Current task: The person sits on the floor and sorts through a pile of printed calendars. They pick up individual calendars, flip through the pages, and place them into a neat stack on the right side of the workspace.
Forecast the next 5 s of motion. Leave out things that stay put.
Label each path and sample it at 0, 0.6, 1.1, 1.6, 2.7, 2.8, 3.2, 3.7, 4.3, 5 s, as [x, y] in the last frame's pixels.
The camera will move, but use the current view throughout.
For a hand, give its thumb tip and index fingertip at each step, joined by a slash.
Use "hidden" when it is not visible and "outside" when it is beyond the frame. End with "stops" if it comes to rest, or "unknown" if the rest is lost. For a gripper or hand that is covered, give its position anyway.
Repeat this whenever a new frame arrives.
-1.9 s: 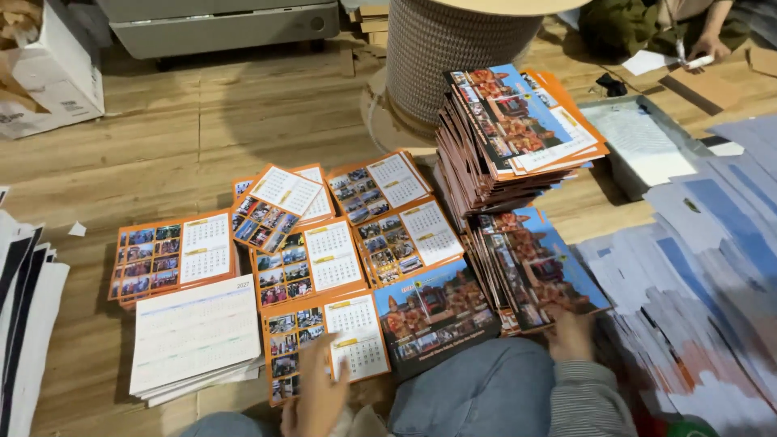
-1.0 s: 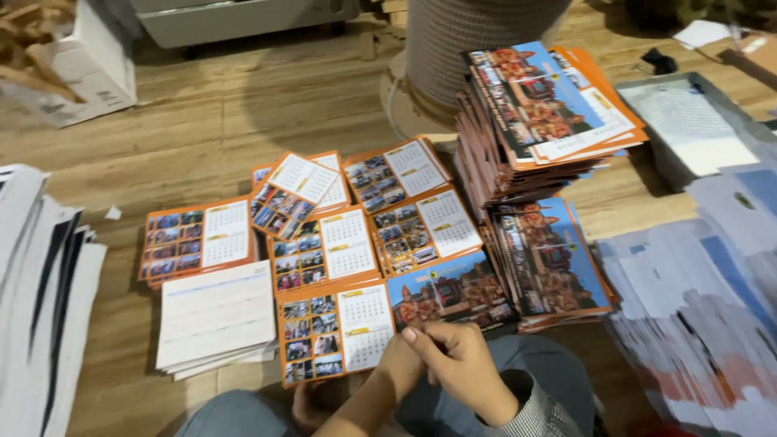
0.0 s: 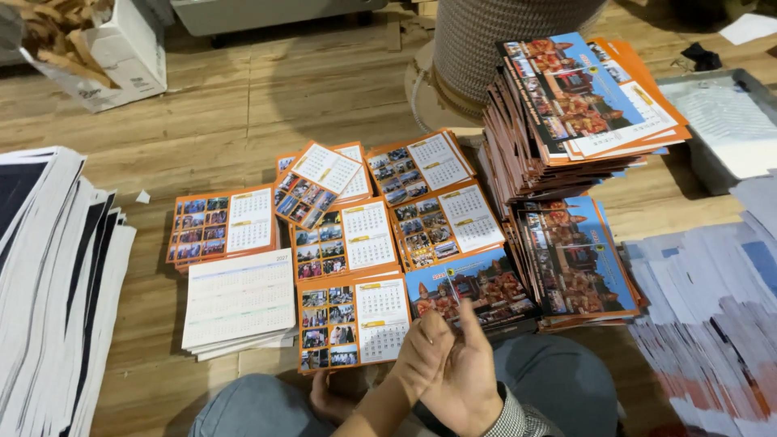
blue-covered calendar set: [471, 295] [471, 295] [471, 295] [471, 295] [459, 303] [457, 303] [459, 291] [454, 201] [463, 189] [470, 175]
left hand: [480, 352]/[422, 323] [436, 324]/[420, 301] unknown
right hand: [460, 302]/[434, 328] [537, 272]/[481, 246] [515, 228]/[496, 230] [529, 227]/[507, 214] [509, 213]/[501, 214] [481, 242]/[479, 249] [477, 326]/[462, 295] [458, 248]/[444, 219] [449, 246]/[441, 227] [475, 225]/[474, 220]

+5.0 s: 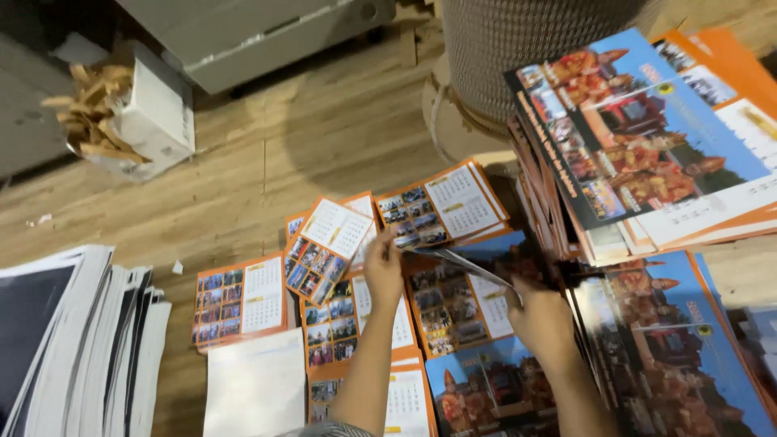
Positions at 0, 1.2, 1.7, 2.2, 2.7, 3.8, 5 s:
blue-covered calendar set: [476, 261] [463, 270] [374, 369] [373, 416] [360, 411] [396, 357] [402, 347]
left hand: [394, 246]/[395, 232] [432, 311]/[436, 295] outside/[350, 424] outside [280, 405]/[293, 387] [370, 410]/[365, 407] [368, 406]/[374, 397]
right hand: [507, 293]/[507, 283] [479, 307]/[461, 284] [409, 403]/[382, 382] outside/[369, 436] outside/[399, 419] [389, 424]/[386, 375] [407, 390]/[411, 375]

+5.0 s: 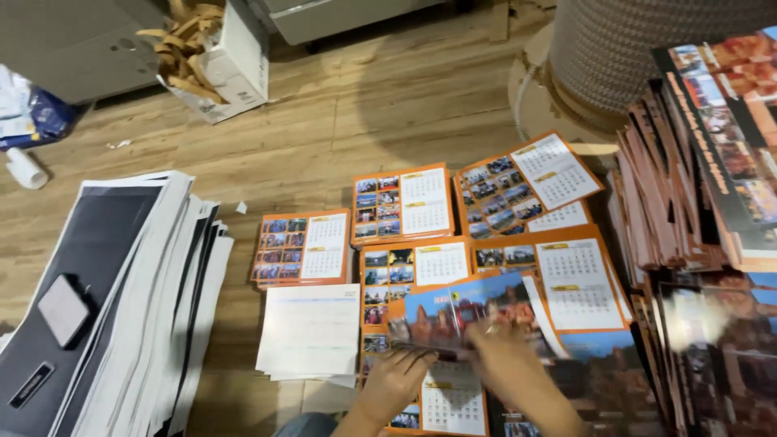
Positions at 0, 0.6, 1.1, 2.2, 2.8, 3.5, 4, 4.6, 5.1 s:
blue-covered calendar set: [467, 316] [475, 322] [484, 257] [430, 346] [436, 345] [441, 309] [419, 369] [406, 378] [401, 361]
orange-bordered calendar page: [301, 248] [300, 249] [388, 298] hidden hidden hidden hidden hidden hidden
white year-overview sheet: [310, 328] [310, 328] [310, 328] [310, 328] [309, 330] [393, 369] hidden hidden hidden
left hand: [427, 364]/[434, 357] [337, 275]/[327, 279] [400, 348]/[404, 353] [337, 359]/[342, 354] [327, 369]/[336, 363] [330, 365]/[322, 356] [308, 361]/[323, 370] [332, 388]/[330, 380] [329, 389]/[323, 373]
right hand: [465, 357]/[471, 345] [471, 364]/[452, 336] [508, 327]/[495, 287] [447, 395]/[413, 367] [439, 383]/[432, 366] [447, 363]/[445, 337] [427, 419]/[397, 394] [461, 354]/[505, 301] [471, 367]/[494, 322]

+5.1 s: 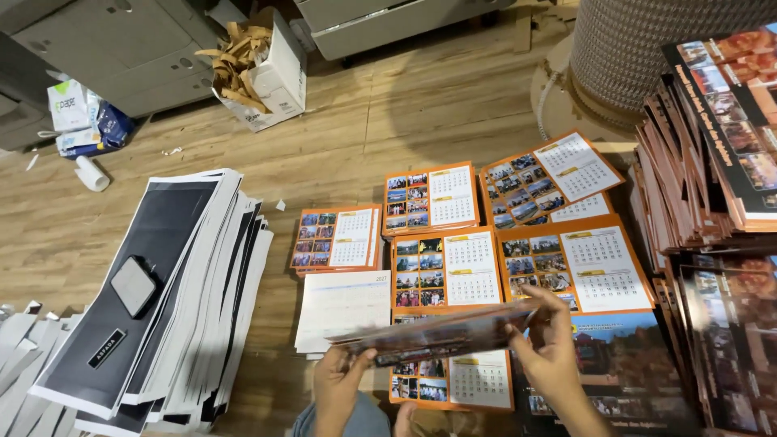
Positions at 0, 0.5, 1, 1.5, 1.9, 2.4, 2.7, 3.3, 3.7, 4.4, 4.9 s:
blue-covered calendar set: [437, 334] [444, 339] [457, 342] [669, 356] outside outside outside stops
blue-covered calendar set: [607, 367] [607, 367] [607, 367] [607, 367] [607, 367] [607, 367] [586, 377] [574, 360] [565, 337] [582, 272] [586, 279]
left hand: [373, 353]/[367, 341] [394, 363]/[342, 338] [411, 356]/[392, 345] [436, 357]/[428, 331] [442, 362]/[435, 341] [542, 422]/[546, 408] outside [536, 398]/[545, 385] [533, 343]/[534, 332] [506, 315]/[519, 315] [531, 219]/[535, 217]
right hand: [505, 331]/[526, 290] [509, 344]/[512, 324] [503, 345]/[501, 336] [770, 391]/[772, 353] outside [729, 393]/outside [628, 326]/[655, 290] [583, 293]/[577, 284] [572, 358]/[563, 331] [588, 308]/[569, 289] [596, 299]/[588, 278]

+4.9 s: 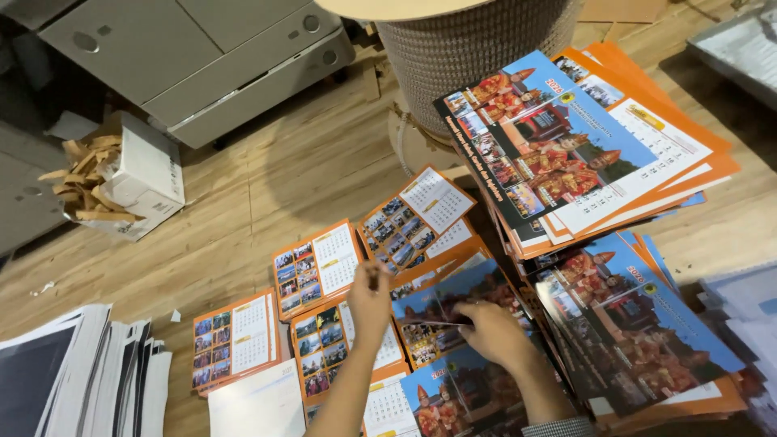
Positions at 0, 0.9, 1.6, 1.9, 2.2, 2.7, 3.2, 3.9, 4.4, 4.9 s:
blue-covered calendar set: [455, 310] [456, 273] [304, 417] outside outside outside [354, 335] [367, 316] [312, 379] [313, 359]
left hand: [386, 273]/[388, 269] [404, 275]/[413, 291] outside/[359, 409] outside outside [273, 397]/[280, 382] [343, 387]/[343, 364] [344, 385]/[351, 369] [371, 397]/[356, 403] [330, 293]/[319, 271]
right hand: [461, 331]/[453, 311] [492, 308]/[476, 284] [439, 347]/[410, 327] outside outside [385, 397]/[389, 362] [437, 323]/[479, 306] [446, 322]/[461, 306] [394, 403]/[380, 376] [400, 411]/[382, 384]

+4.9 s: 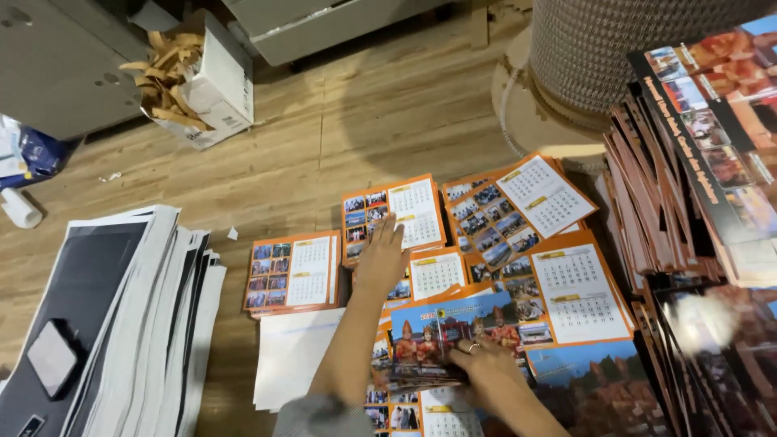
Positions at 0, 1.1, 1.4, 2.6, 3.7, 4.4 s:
blue-covered calendar set: [449, 337] [451, 334] [494, 276] [452, 372] [448, 305] [450, 402]
orange-bordered calendar page: [391, 220] [379, 237] [376, 293] hidden hidden hidden
orange-bordered calendar page: [291, 272] [291, 272] [291, 272] [295, 273] [362, 343] hidden
left hand: [408, 251]/[400, 225] [379, 256]/[367, 242] [365, 338]/[374, 342] [330, 298]/[315, 288] [387, 384]/[384, 386] [401, 431]/[401, 434]
right hand: [463, 391]/[448, 359] [476, 378]/[456, 364] [506, 323]/[509, 325] [458, 428]/[439, 394] [476, 394]/[458, 341] outside/[428, 427]

